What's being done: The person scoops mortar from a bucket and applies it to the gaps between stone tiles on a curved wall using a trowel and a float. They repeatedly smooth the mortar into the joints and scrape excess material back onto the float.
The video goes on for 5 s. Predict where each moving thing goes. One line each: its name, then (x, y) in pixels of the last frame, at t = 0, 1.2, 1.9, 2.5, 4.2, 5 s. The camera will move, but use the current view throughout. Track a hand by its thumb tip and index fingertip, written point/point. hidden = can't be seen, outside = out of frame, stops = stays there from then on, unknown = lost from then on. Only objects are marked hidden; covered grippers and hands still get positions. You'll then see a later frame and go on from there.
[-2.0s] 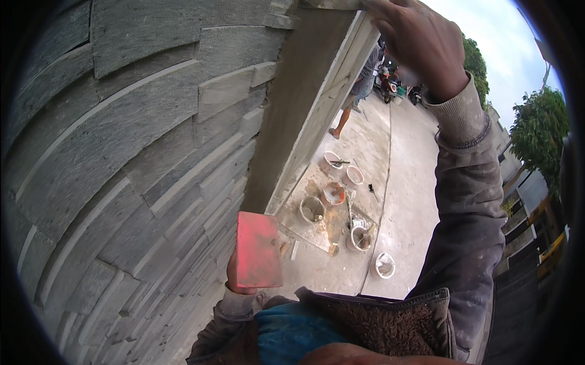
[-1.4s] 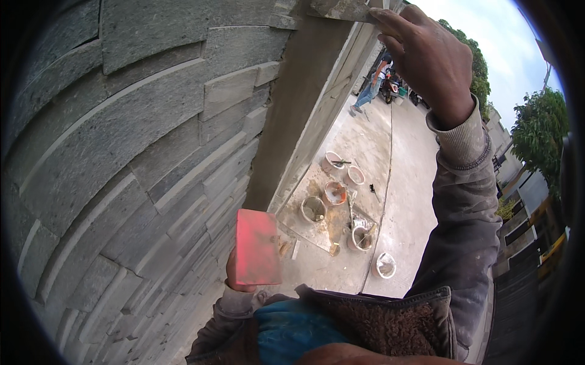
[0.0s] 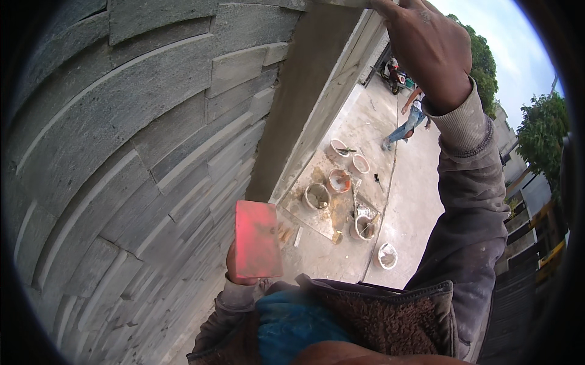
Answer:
pink rectangular float: (258, 240) (261, 238) (262, 238) (264, 240) (276, 184) (280, 194)
metal scraper trowel with wooden handle: (364, 3) (374, 8) (370, 7) hidden (355, 185) (342, 174)
left hand: (239, 243)/(252, 224) (240, 237)/(254, 222) (239, 238)/(257, 224) (242, 239)/(260, 225) (265, 201)/(256, 176) (270, 184)/(273, 170)
right hand: (403, 15)/(386, 6) (405, 25)/(399, 19) (399, 17)/(389, 8) (404, 15)/(390, 8) (367, 200)/(356, 192) (360, 175)/(345, 186)

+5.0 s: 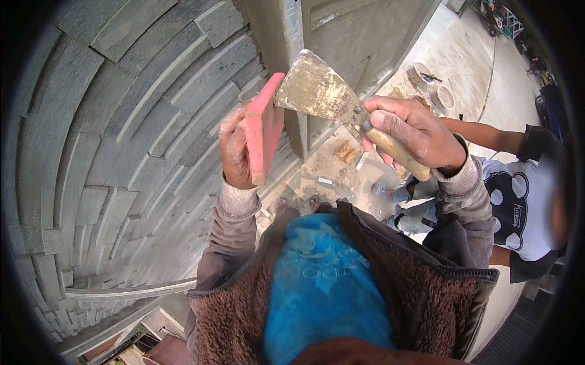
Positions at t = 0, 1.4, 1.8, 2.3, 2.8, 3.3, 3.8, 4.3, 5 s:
pink rectangular float: (265, 126) (267, 145) (270, 147) (267, 147) (276, 144) (276, 146) (274, 144) (278, 147) (272, 148)
left hand: (242, 116)/(266, 95) (252, 151)/(264, 123) (258, 156)/(263, 126) (254, 154)/(260, 126) (261, 154)/(270, 126) (260, 154)/(265, 126) (257, 152)/(264, 124) (263, 153)/(267, 128) (259, 155)/(261, 130)

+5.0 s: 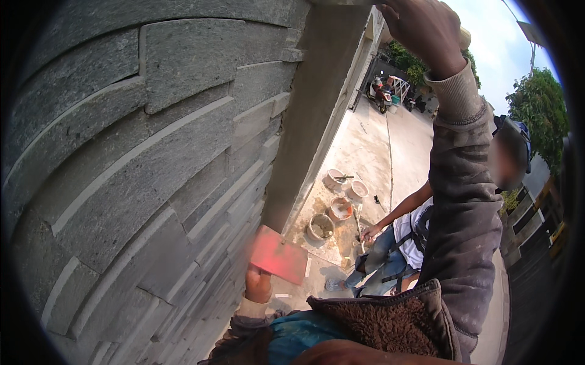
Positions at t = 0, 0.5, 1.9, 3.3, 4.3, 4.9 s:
pink rectangular float: (279, 255) (281, 254) (280, 253) (253, 215) (277, 247) (275, 252)
metal scraper trowel with wooden handle: (366, 2) hidden (375, 31) (336, 204) (329, 87) (350, 94)
left hand: (270, 263)/(263, 244) (272, 261)/(266, 241) (270, 261)/(265, 244) (255, 236)/(235, 215) (270, 260)/(263, 240) (266, 262)/(261, 244)
right hand: (395, 4)/(388, 0) outside (397, 38)/(389, 25) (350, 208)/(333, 205) (353, 98)/(338, 87) (367, 117)/(349, 104)

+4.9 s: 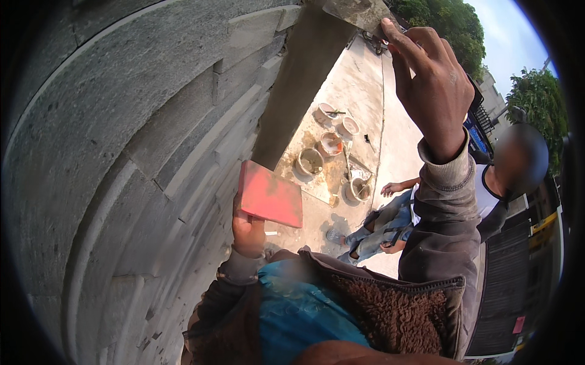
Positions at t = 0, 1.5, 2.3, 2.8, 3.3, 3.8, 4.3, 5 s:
pink rectangular float: (271, 194) (277, 201) (273, 207) (274, 208) (273, 209) (275, 207) (279, 210) (256, 187)
metal scraper trowel with wooden handle: (380, 18) (348, 20) (344, 16) (359, 16) (348, 14) (336, 20) (334, 101) (327, 186)
left hand: (262, 207)/(256, 186) (261, 207)/(259, 181) (258, 215)/(256, 189) (257, 214)/(256, 189) (258, 214)/(256, 191) (261, 213)/(257, 189) (263, 215)/(261, 194) (241, 186)/(267, 172)
right hand: (397, 48)/(378, 29) (373, 29)/(353, 17) (378, 27)/(359, 15) (395, 34)/(376, 20) (381, 27)/(358, 12) (386, 32)/(360, 19) (375, 39)/(372, 29) (345, 197)/(330, 183)

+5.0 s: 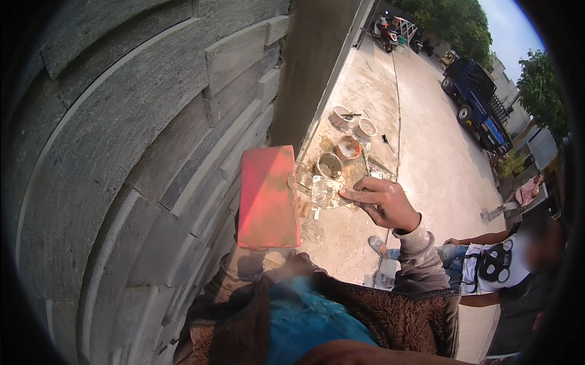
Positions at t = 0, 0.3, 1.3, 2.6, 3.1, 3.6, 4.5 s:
pink rectangular float: (269, 197) (299, 210) (304, 206) (297, 212) (299, 212) (299, 215) (288, 218)
metal scraper trowel with wooden handle: (340, 193) (374, 47) (348, 9) (340, 14) (333, 20) (338, 22) (346, 69)
left hand: (255, 197)/(279, 182) (277, 206)/(292, 194) (283, 203)/(293, 192) (277, 211)/(284, 199) (278, 209)/(287, 199) (277, 214)/(285, 200) (263, 214)/(280, 202)
right hand: (359, 203)/(342, 189) (398, 81)/(375, 51) (386, 15)/outside (367, 27)/(351, 9) (361, 25)/(345, 18) (366, 27)/(344, 19) (328, 93)/(348, 72)

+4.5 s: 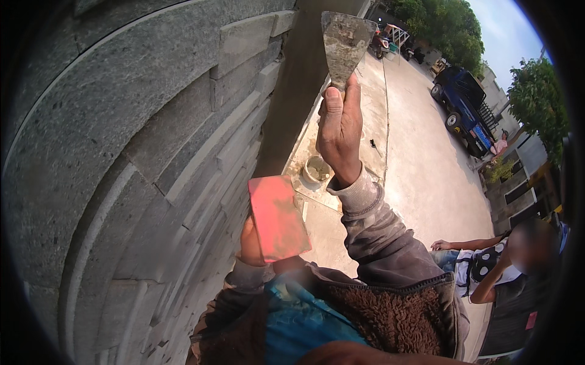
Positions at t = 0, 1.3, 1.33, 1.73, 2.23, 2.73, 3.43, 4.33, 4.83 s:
pink rectangular float: (279, 218) (271, 241) (270, 241) (258, 238) (276, 225) (286, 226) stops
metal scraper trowel with wooden handle: (342, 68) (316, 40) (316, 42) (313, 44) (362, 23) (367, 14) (364, 17) (365, 12) (355, 15)
left hand: (254, 214)/(271, 201) (245, 230)/(262, 222) (246, 231)/(263, 224) (247, 229)/(264, 221) (255, 219)/(274, 208) (267, 221)/(276, 209) (271, 221)/(280, 209) (266, 219)/(276, 208) (266, 221)/(276, 209)
right hand: (324, 91)/(343, 72) (290, 59)/(338, 30) (290, 61)/(337, 31) (295, 68)/(330, 35) (377, 51)/(380, 10) (378, 29)/outside (381, 32)/outside (376, 28)/outside (361, 30)/outside

